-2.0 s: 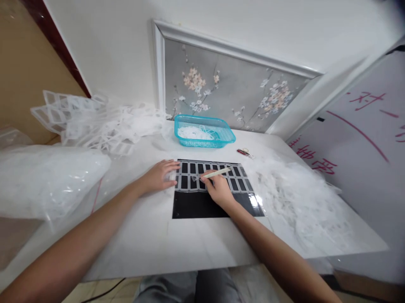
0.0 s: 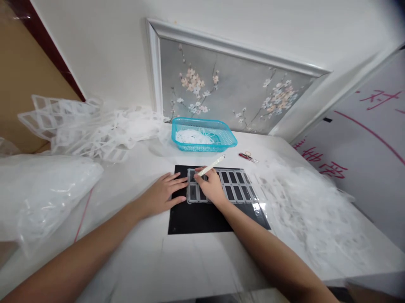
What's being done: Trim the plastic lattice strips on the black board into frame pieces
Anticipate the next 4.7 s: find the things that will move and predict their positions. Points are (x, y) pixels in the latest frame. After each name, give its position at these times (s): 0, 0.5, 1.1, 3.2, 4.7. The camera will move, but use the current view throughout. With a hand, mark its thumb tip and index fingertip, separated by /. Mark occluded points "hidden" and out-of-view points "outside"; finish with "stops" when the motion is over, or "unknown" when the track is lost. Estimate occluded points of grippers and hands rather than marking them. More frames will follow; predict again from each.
white craft knife: (210, 166) (209, 167) (198, 177) (245, 164) (199, 187)
left hand: (186, 199)/(192, 183) (186, 199)/(192, 183) (185, 199)/(192, 184) (182, 198)/(190, 190) (177, 203)/(186, 202)
right hand: (197, 175)/(195, 172) (196, 175)/(193, 173) (196, 179)/(190, 178) (228, 168)/(226, 166) (193, 194)/(189, 194)

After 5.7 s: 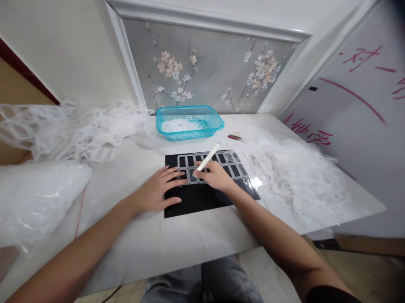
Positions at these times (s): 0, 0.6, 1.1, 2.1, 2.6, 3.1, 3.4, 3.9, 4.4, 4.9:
white craft knife: (207, 159) (204, 161) (192, 170) (227, 147) (252, 139) (246, 144) (232, 155) (234, 153) (238, 151) (238, 152)
white plastic lattice strip: (221, 167) (221, 167) (221, 167) (210, 167) (204, 171) (179, 171) (189, 171) (181, 171) stops
left hand: (180, 199)/(187, 182) (181, 204)/(190, 183) (182, 200)/(190, 182) (172, 181)/(174, 177) (157, 167)/(151, 175) (130, 154)/(129, 157) (198, 169)/(197, 165) (221, 176)/(222, 172) stops
right hand: (196, 170)/(194, 169) (194, 174)/(193, 173) (193, 174)/(190, 172) (217, 153)/(218, 154) (239, 141)/(236, 142) (241, 144)/(237, 147) (227, 159)/(226, 162) stops

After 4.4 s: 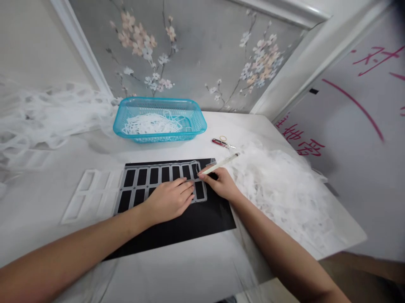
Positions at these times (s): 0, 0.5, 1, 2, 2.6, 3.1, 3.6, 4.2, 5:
white craft knife: (217, 165) (217, 166) (216, 167) (215, 171) (209, 172) (216, 168) (217, 166) (216, 168) (219, 164)

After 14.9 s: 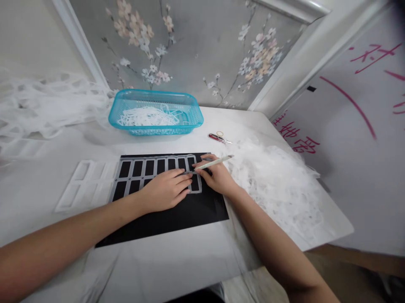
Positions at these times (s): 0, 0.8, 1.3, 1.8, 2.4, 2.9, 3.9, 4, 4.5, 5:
white craft knife: (213, 162) (224, 160) (207, 169) (204, 161) (205, 162) (204, 163) (207, 140) (220, 131) (216, 174) (231, 176)
small white plastic frame piece: (196, 183) (196, 183) (194, 185) (191, 195) (188, 207) (188, 206) (184, 192) (184, 192) (185, 201) (194, 222)
small white plastic frame piece: hidden hidden hidden (194, 183) (194, 183) (194, 183) (191, 179) (192, 180) (188, 191) (196, 220)
left hand: (189, 190)/(194, 182) (188, 188)/(193, 181) (188, 184)/(191, 168) (191, 216)/(192, 214) (186, 197)/(185, 196) (186, 195)/(185, 194) (185, 182)/(183, 187) (185, 181)/(183, 186) (191, 190)/(191, 182) (191, 237)/(191, 243)
right hand: (197, 170)/(193, 169) (215, 154)/(208, 150) (201, 172)/(198, 174) (186, 167)/(184, 164) (187, 170)/(185, 170) (186, 169)/(184, 170) (193, 140)/(188, 139) (207, 125)/(202, 122) (195, 183)/(196, 181) (204, 183)/(202, 182)

